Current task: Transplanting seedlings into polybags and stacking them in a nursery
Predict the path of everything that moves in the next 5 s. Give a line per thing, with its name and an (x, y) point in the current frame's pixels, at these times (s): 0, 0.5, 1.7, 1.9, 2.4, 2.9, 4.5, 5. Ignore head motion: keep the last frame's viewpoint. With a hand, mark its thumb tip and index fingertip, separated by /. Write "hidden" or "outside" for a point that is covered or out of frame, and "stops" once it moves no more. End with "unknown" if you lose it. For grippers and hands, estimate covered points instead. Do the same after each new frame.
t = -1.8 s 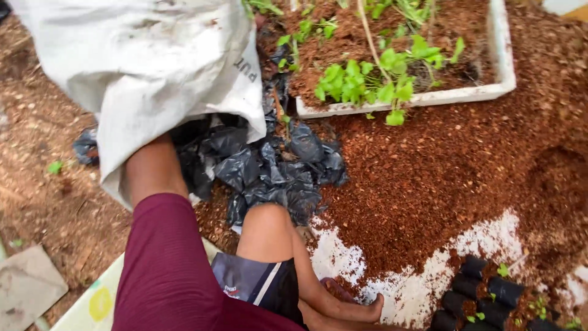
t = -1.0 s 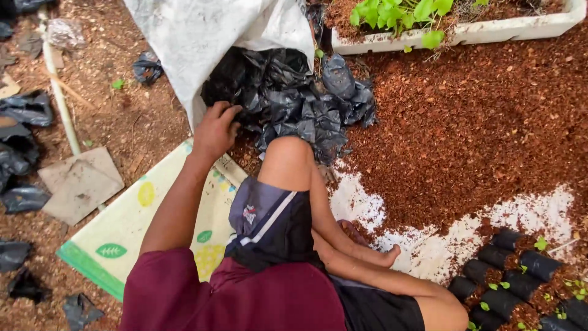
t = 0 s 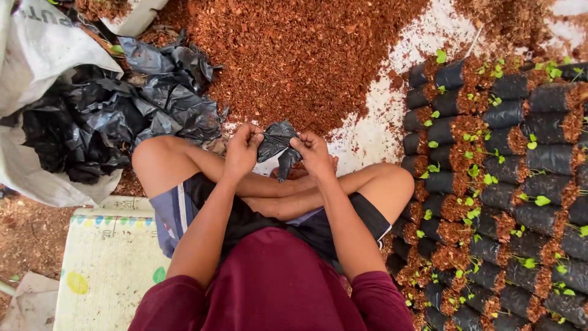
black plastic polybag: (278, 145) (269, 147) (245, 142) (254, 144) (281, 149) (279, 150) (276, 152) (272, 148)
left hand: (260, 136)/(261, 134) (227, 146)/(224, 133) (222, 147)/(223, 130) (241, 142)/(241, 134) (262, 155)/(264, 143) (261, 153)/(260, 146) unknown
right hand: (291, 139)/(294, 141) (285, 135)/(282, 138) (269, 135)/(264, 134) (269, 160)/(287, 133) (294, 158)/(300, 151) (296, 158)/(299, 154) (275, 152)/(274, 148) (275, 157)/(273, 153)

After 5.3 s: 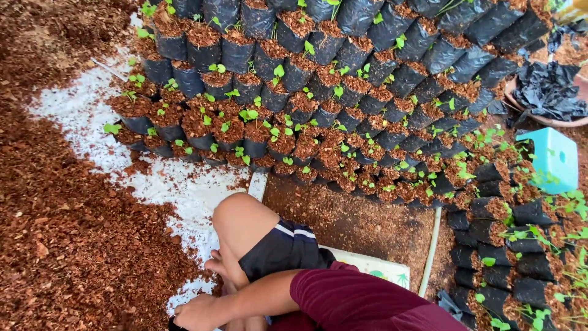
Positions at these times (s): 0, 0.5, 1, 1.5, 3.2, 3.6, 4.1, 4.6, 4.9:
black plastic polybag: (176, 325) (184, 323) (177, 324) (179, 317) (169, 330) (183, 324) (200, 312) (196, 320) (191, 322)
right hand: (206, 261)/(212, 248) (200, 312)/(191, 310) (192, 315)/(171, 311) (192, 321)/(180, 313) outside/(177, 330) (193, 321)/(181, 318) (181, 308)/(178, 293) (174, 317)/(178, 295) (182, 316)/(178, 303)

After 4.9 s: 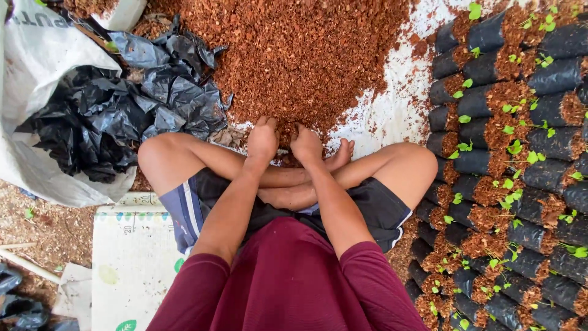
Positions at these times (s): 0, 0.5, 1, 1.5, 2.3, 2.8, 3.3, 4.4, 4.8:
small green seedling: hidden hidden hidden hidden outside outside (98, 11) (272, 100) (219, 92)
leafy green seedling bunch: hidden hidden hidden hidden outside outside outside (286, 72) (261, 42)
small green seedling sprig: hidden hidden hidden hidden hidden hidden hidden (269, 102) (214, 93)
left hand: (276, 132)/(274, 125) (274, 120)/(271, 92) (276, 134)/(282, 110) (276, 128)/(277, 114) (201, 56)/(201, 55) (107, 5)/outside (111, 39)/(124, 27) (263, 118)/(259, 102) (215, 114)/(200, 99)
right hand: (290, 135)/(295, 126) (297, 118)/(309, 107) (289, 130)/(290, 111) (309, 141)/(307, 131) (317, 143)/(329, 127) (310, 146)/(310, 136) (307, 141)/(308, 135) (270, 124)/(277, 104) (240, 91)/(250, 72)

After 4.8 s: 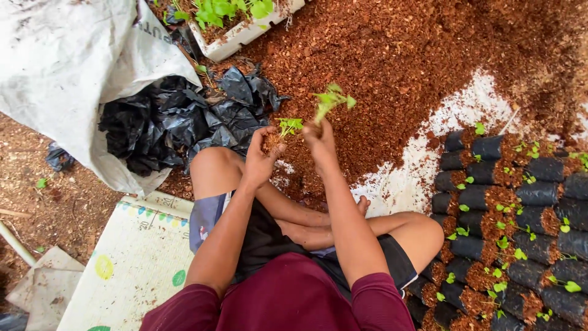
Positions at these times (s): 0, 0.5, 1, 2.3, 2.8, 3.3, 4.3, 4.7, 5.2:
small green seedling: (289, 127) (296, 128) (311, 136) (315, 140) (324, 138) (341, 145) (313, 174) (308, 181) (308, 182)
leafy green seedling bunch: (331, 101) (257, 106) stops
small green seedling sprig: (285, 127) (291, 129) (302, 135) (298, 140) (292, 137) (259, 125) (274, 133) stops
left hand: (280, 142)/(272, 128) (293, 147)/(282, 136) (298, 146)/(299, 143) (296, 156)/(299, 153) (289, 144)/(289, 142) (266, 136)/(265, 134) (308, 175)/(313, 169) (301, 180)/(310, 176) (298, 180)/(301, 176)
right hand: (306, 131)/(317, 120) (294, 140)/(294, 138) (308, 147)/(307, 147) (311, 150)/(309, 150) (318, 150)/(314, 146) (335, 157)/(337, 156) (322, 172)/(323, 168) (321, 203)/(323, 185) (313, 198)/(319, 178)

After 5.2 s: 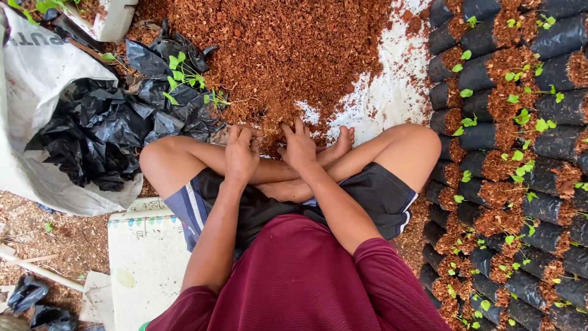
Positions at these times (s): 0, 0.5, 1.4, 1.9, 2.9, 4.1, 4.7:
black plastic polybag: (270, 140) (282, 138) (282, 144) (282, 139) (281, 143) (403, 127) (483, 266)
small green seedling: (270, 137) (272, 138) (278, 131) (288, 129) (282, 132) (436, 147) (500, 274)
left hand: (257, 139)/(258, 135) (273, 132)/(275, 129) (271, 134)/(277, 127) (269, 103)/(294, 92) (278, 139)/(278, 116) (261, 127)/(257, 123) (261, 130)/(260, 126)
right hand: (286, 151)/(284, 127) (291, 148)/(290, 131) (290, 142)/(290, 133) (290, 143)/(293, 134) (288, 136)/(290, 124) (431, 154)/(422, 150) (488, 278)/(484, 282)

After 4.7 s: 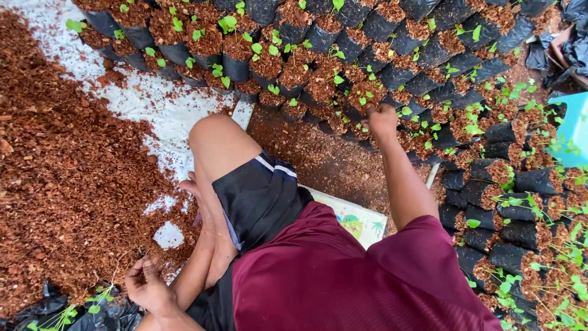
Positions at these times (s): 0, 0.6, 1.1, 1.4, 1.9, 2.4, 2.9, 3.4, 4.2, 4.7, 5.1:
black plastic polybag: (365, 99) (349, 95) (349, 94) (348, 92) (347, 93) (350, 95) (351, 94) (359, 82) (276, 87) hidden hidden
small green seedling: (366, 97) (354, 89) (354, 89) (354, 89) (354, 89) (354, 89) (354, 89) (354, 89) hidden hidden hidden
left hand: (146, 262)/(141, 262) (148, 263)/(142, 264) (157, 260)/(149, 258) (161, 257)/(153, 255) (162, 257)/(154, 255) (162, 260)/(154, 256) (163, 259)/(155, 255) (171, 248)/(165, 246) (125, 211)/(91, 207) outside outside
right hand: (368, 106)/(375, 108) (354, 101)/(357, 100) (356, 101)/(352, 102) (356, 100)/(354, 96) (353, 100)/(363, 101) (358, 104)/(369, 100) (358, 101)/(369, 96) (370, 103)/(376, 97) (283, 86)/(288, 95) (136, 151)/(132, 147) (151, 274)/(123, 261)

